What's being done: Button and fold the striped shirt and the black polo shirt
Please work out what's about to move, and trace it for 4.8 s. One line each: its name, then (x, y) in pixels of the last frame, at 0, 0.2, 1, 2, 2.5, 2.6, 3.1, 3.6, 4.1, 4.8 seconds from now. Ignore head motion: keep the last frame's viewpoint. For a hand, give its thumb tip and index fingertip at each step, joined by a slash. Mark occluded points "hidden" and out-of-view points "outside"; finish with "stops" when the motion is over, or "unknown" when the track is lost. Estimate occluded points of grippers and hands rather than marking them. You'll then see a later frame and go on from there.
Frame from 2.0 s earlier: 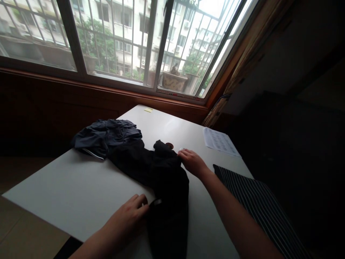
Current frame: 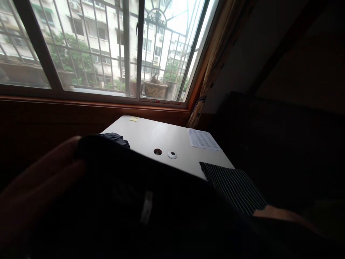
black polo shirt: (156, 219) (154, 198) (164, 197) (148, 198) (148, 199) stops

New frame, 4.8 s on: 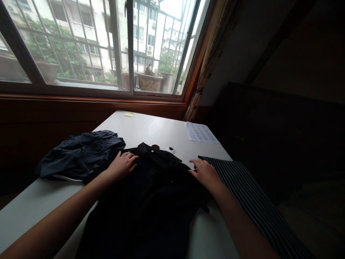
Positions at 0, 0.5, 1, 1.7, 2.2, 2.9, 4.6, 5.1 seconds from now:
black polo shirt: (147, 200) (147, 200) (146, 199) (147, 199) (146, 198) (146, 198) (145, 212) (147, 220)
left hand: (135, 164)/(139, 158) (144, 159)/(147, 154) (143, 162)/(153, 155) (149, 169)/(157, 164) unknown
right hand: (191, 170)/(189, 162) (170, 151)/(166, 149) (172, 159)/(167, 151) (206, 170)/(208, 162) (209, 167)/(209, 159) (220, 200)/(220, 186) (201, 241)/(198, 250) outside

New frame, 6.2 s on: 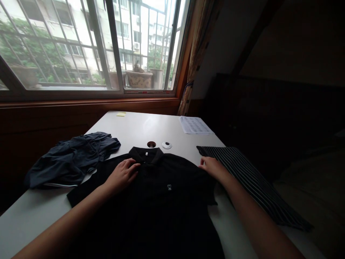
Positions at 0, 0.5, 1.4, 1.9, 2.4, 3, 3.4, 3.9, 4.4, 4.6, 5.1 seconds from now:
black polo shirt: (148, 206) (149, 205) (148, 198) (147, 196) (146, 198) (147, 200) (148, 198) (146, 195) (147, 199) (147, 200) (147, 204)
left hand: (137, 172)/(141, 165) (135, 152)/(136, 149) (136, 150)/(138, 148) (137, 149)/(138, 147) (137, 149)/(138, 146) (137, 149)/(138, 146) (137, 149)/(138, 146) (137, 149)/(138, 145) (134, 151)/(137, 148) (123, 170)/(127, 162) (73, 196)/(73, 184)
right hand: (199, 167)/(201, 166) (175, 158)/(174, 156) (161, 151)/(163, 150) (164, 148)/(167, 152) (184, 161)/(190, 164) (203, 169)/(204, 168) (180, 167)/(179, 161) (161, 167)/(163, 157) (163, 168)/(165, 158) stops

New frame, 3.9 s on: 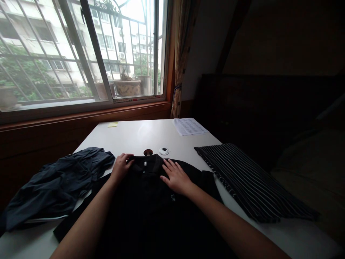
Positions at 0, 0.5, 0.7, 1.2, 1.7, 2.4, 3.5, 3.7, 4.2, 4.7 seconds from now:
black polo shirt: (148, 212) (150, 216) (150, 217) (150, 222) (151, 223) (152, 223) (150, 226) (147, 226) (148, 227) (146, 225)
left hand: (133, 160)/(134, 156) (130, 164)/(132, 160) (119, 188)/(124, 177) (62, 230)/(62, 215) (60, 204)/(71, 192) (127, 191)/(127, 177) (156, 193)/(159, 179) (153, 191)/(154, 177) (176, 184)/(179, 175) (184, 176)/(182, 164)

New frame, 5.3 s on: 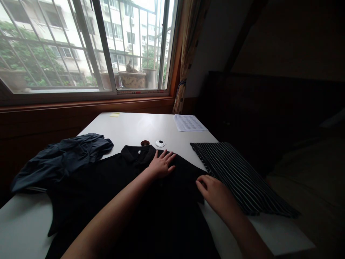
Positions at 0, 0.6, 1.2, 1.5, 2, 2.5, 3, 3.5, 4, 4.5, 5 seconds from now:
black polo shirt: (136, 204) (136, 203) (137, 203) (136, 203) (134, 198) (135, 194) stops
left hand: (175, 167)/(176, 155) (173, 164)/(173, 155) (141, 164)/(145, 161) (126, 165)/(132, 161) (125, 166)/(131, 163) (135, 183)/(139, 183) (136, 185)/(138, 186) (137, 185)/(135, 188) (138, 185)/(133, 188) (138, 180)/(133, 185) (138, 180)/(133, 185)
right hand: (199, 182)/(196, 185) (176, 169)/(178, 158) (176, 167)/(179, 158) (155, 167)/(152, 161) (145, 182)/(138, 180) (147, 184)/(144, 182) (146, 180)/(147, 182) (147, 179)/(147, 182) (145, 182)/(144, 183) (146, 181)/(143, 181) (145, 179)/(142, 179)

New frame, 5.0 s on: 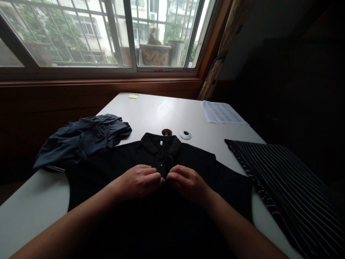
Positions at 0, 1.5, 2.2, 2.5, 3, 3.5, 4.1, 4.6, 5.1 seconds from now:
left hand: (161, 180)/(155, 185) (162, 183)/(157, 187) (161, 183)/(155, 187) (161, 184)/(156, 187) (160, 186)/(161, 186) (159, 186)/(163, 184) (161, 183)/(162, 182) (161, 186)/(163, 185) (160, 185)/(161, 185)
right hand: (170, 181)/(166, 180) (168, 183)/(165, 181) (170, 179)/(168, 181) (168, 182)/(168, 180) (166, 182)/(170, 181) (167, 183)/(166, 181) (167, 184)/(165, 181) (164, 193)/(167, 184) (163, 189)/(166, 184)

